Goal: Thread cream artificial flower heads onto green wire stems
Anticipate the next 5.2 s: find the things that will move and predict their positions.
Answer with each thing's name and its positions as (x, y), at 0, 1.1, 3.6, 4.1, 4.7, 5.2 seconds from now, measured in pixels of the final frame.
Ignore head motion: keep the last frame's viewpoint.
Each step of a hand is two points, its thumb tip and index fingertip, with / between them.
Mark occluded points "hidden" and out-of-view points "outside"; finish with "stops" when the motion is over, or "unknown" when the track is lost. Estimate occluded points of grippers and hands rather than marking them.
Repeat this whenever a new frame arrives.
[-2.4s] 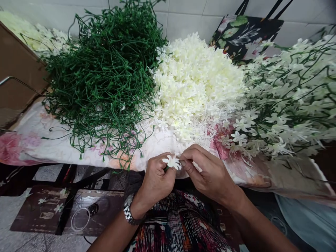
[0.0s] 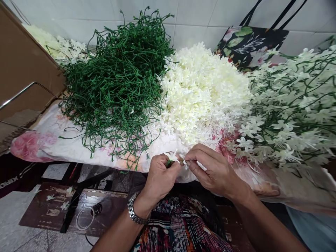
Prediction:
left hand: (180, 163)/(178, 170) (177, 162)/(183, 168) (177, 157)/(184, 158) (177, 160)/(183, 159) unknown
right hand: (190, 160)/(185, 164) (190, 159)/(186, 164) (315, 120)/outside outside outside (243, 151)/(236, 151)

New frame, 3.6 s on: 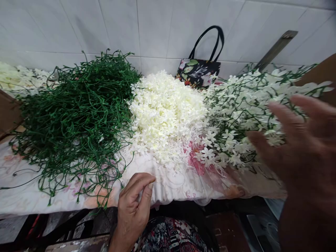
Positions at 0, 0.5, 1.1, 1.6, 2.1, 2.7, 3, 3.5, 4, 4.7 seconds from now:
cream flower head: hidden hidden hidden hidden hidden hidden (159, 167) (177, 178) (164, 181) (162, 186)
right hand: (243, 132)/(261, 107) (264, 122)/(265, 111) (277, 124)/(274, 113) (204, 166)/(198, 167) (182, 161)/(180, 166) (189, 159)/(186, 163) (188, 160)/(186, 163) (187, 163)/(188, 168) (171, 183)/(169, 185) (170, 185)/(164, 187)

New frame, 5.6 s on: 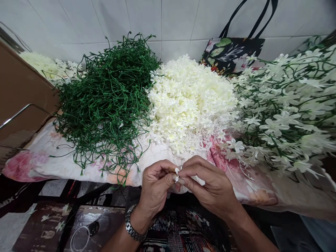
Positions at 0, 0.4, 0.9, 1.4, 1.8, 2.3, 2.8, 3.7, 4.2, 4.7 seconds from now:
cream flower head: (177, 174) (178, 176) (176, 175) (180, 170) (179, 171) (171, 173) (177, 189) (174, 181) (173, 181) (170, 176)
green wire stem: hidden hidden hidden hidden (129, 165) (125, 170) (161, 177) (165, 180) (168, 182) (165, 179)
left hand: (181, 175)/(177, 174) (181, 175)/(178, 176) (173, 174)/(175, 179) (123, 170)/(130, 172) (123, 164)/(128, 165) (121, 170)/(127, 169) (156, 188)/(165, 184) (164, 177)/(160, 182) (165, 182)/(171, 187) (163, 179)/(168, 187)
right hand: (182, 177)/(179, 178) (185, 178)/(182, 181) (178, 176)/(175, 175) (182, 171)/(181, 174) (182, 174)/(181, 176) (174, 175)/(172, 177) (181, 187)/(177, 191) (178, 182)/(176, 184) (178, 184)/(177, 189) (176, 176)/(174, 181)

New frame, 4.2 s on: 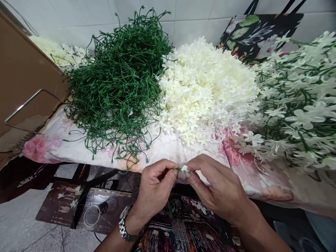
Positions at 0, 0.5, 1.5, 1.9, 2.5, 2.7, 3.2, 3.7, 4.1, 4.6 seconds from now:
cream flower head: (184, 169) (181, 165) (182, 167) (183, 167) (180, 167) (180, 167) (175, 165) (168, 164) (169, 178) (161, 172)
green wire stem: (178, 169) (176, 167) (176, 167) (179, 167) (173, 174) (171, 176) (165, 183) (167, 180) (170, 180) (172, 181)
left hand: (175, 170)/(181, 175) (173, 166)/(178, 174) (175, 166)/(179, 171) (174, 168)/(180, 175) (173, 167)/(179, 176) (173, 167)/(178, 175) (173, 164)/(174, 169) (171, 165)/(162, 160) (177, 178)/(174, 180) (170, 166)/(172, 167)
right hand: (190, 171)/(188, 177) (188, 165)/(184, 169) (192, 170)/(186, 169) (189, 167)/(184, 170) (186, 168)/(181, 170) (185, 167)/(180, 169) (192, 170)/(184, 166) (188, 186)/(183, 189) (183, 183)/(178, 186) (188, 186)/(180, 185)

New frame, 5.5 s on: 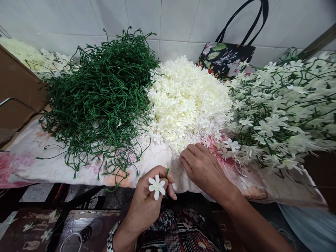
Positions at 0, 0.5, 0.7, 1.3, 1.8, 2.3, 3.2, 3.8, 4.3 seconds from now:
cream flower head: (157, 186) (195, 172) (200, 167) (177, 167) (174, 173) (172, 173) (172, 178) (167, 179) (169, 182)
green wire stem: (167, 174) (188, 166) (193, 162) (185, 160) (181, 165) (179, 165) (173, 165) (174, 171) (175, 173)
cream flower head: hidden hidden hidden (195, 170) (191, 176) (188, 175) (186, 175) (181, 177) (181, 179)
thin white stamen piece: hidden (212, 152) (219, 157) (216, 170) (204, 175) (199, 175) (195, 178) (189, 181) (186, 182)
left hand: (168, 177)/(172, 183) (184, 168)/(194, 170) (189, 162)/(194, 167) (198, 165)/(189, 165) (195, 170)/(185, 172) (193, 169)/(185, 171) (187, 170)/(177, 170) (184, 177)/(179, 174) (186, 179)/(180, 176)
right hand: (184, 156)/(184, 162) (211, 153)/(210, 154) (217, 157)/(213, 159) (212, 170)/(213, 171) (198, 175)/(201, 176) (193, 176)/(195, 176) (192, 176)/(192, 178) (188, 178)/(186, 179) (186, 178)/(183, 180)

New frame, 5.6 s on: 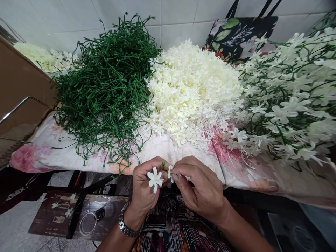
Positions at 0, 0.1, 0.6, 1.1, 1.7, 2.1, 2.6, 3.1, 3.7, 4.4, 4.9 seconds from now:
cream flower head: (155, 179) (156, 179) (150, 176) (156, 177) (154, 183) (161, 186) (163, 181) (166, 179) (160, 179) (157, 177) (145, 175)
green wire stem: (163, 167) (164, 167) (157, 165) (160, 167) (158, 171) (155, 184) (157, 181) (159, 179) (154, 178) (151, 177) (149, 162)
cream flower head: (171, 173) (171, 174) (165, 168) (166, 170) (173, 168) (169, 171) (169, 169) (168, 166) (171, 166) (166, 168) (162, 155)
left hand: (174, 172)/(168, 173) (174, 173)/(170, 174) (166, 169)/(162, 168) (165, 171)/(161, 173) (160, 173)/(167, 171) (156, 177)/(170, 177) (158, 174)/(170, 177) (158, 173)/(166, 180) (161, 174)/(167, 178) (166, 172)/(168, 175) (148, 168)/(156, 165)
right hand: (178, 175)/(172, 175) (177, 174)/(172, 175) (170, 181)/(170, 156) (166, 176)/(165, 169) (175, 170)/(171, 167) (173, 172)/(173, 176) (173, 169)/(173, 175) (171, 165)/(171, 172) (170, 174)/(169, 162) (169, 172)/(169, 173) (166, 159)/(161, 158)

